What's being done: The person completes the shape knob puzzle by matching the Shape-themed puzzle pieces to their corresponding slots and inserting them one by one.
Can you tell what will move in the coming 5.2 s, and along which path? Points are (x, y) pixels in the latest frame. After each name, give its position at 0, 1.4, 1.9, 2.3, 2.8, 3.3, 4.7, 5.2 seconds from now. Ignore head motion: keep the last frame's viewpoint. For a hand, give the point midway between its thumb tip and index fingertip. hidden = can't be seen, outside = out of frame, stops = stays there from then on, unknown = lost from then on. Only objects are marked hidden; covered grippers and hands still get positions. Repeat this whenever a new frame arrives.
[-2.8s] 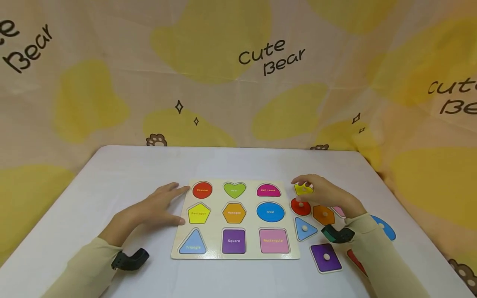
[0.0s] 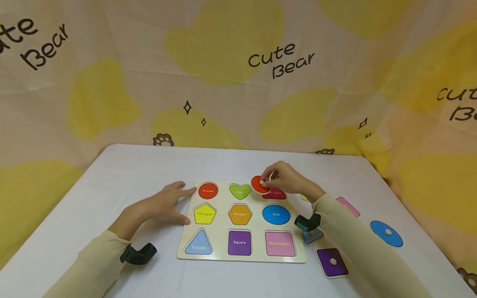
red circle puzzle piece: (261, 185) (209, 187) stops
right hand: (259, 184) (206, 186) (203, 189) (204, 190) (204, 190) (203, 191) (227, 198) (253, 202)

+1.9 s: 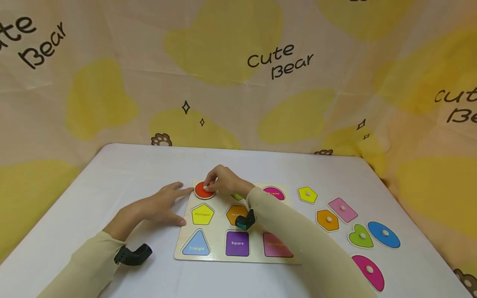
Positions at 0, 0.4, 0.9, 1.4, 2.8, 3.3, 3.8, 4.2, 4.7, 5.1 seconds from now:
right hand: (201, 189) (202, 190) (202, 190) (201, 191) (225, 199) (251, 203) (289, 202) (317, 203) (337, 212) (350, 222)

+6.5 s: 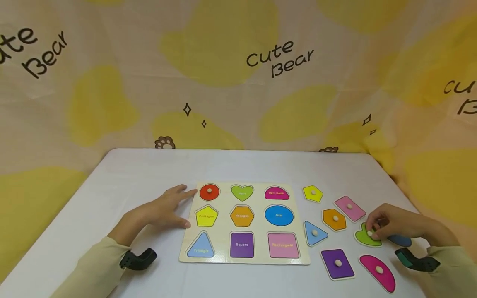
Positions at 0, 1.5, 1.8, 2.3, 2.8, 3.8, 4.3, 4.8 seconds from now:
green heart puzzle piece: (368, 236) (360, 225) (360, 224) (353, 219) (340, 204) (286, 190) (265, 190) (249, 191)
right hand: (369, 236) (363, 224) (363, 223) (355, 220) (342, 206) (287, 190) (265, 189) (250, 191)

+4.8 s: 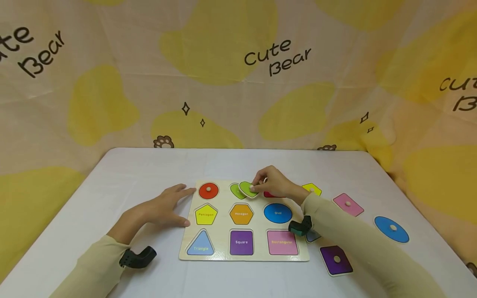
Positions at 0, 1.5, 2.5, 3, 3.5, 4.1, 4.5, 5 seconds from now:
right hand: (250, 189) (239, 192) (250, 183) (271, 186) (296, 194) (326, 209) (349, 228) (369, 252)

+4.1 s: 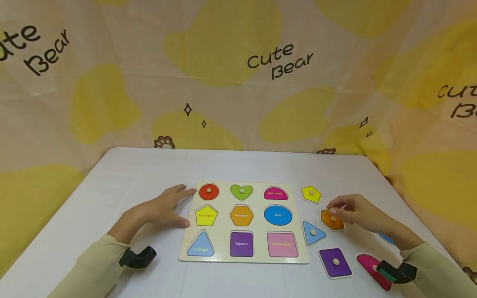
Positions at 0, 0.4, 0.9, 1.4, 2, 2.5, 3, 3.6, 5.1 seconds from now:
magenta half-round puzzle piece: (374, 271) (374, 271) (374, 271) (375, 272) (376, 271) (356, 233) (321, 201) (294, 187) (276, 186)
right hand: (326, 212) (348, 231) (368, 256) (372, 262) (375, 269) (356, 235) (319, 202) (291, 187) (273, 187)

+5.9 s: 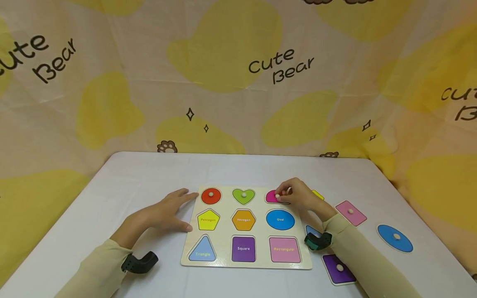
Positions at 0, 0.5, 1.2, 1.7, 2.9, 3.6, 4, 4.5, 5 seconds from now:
yellow pentagon puzzle piece: (317, 196) (317, 196) (317, 196) (314, 198) (305, 183) (294, 186) (282, 190) (270, 193) (257, 196)
right hand: (273, 197) (274, 197) (296, 188) (309, 197) (302, 183) (291, 186) (279, 189) (268, 191) (255, 196)

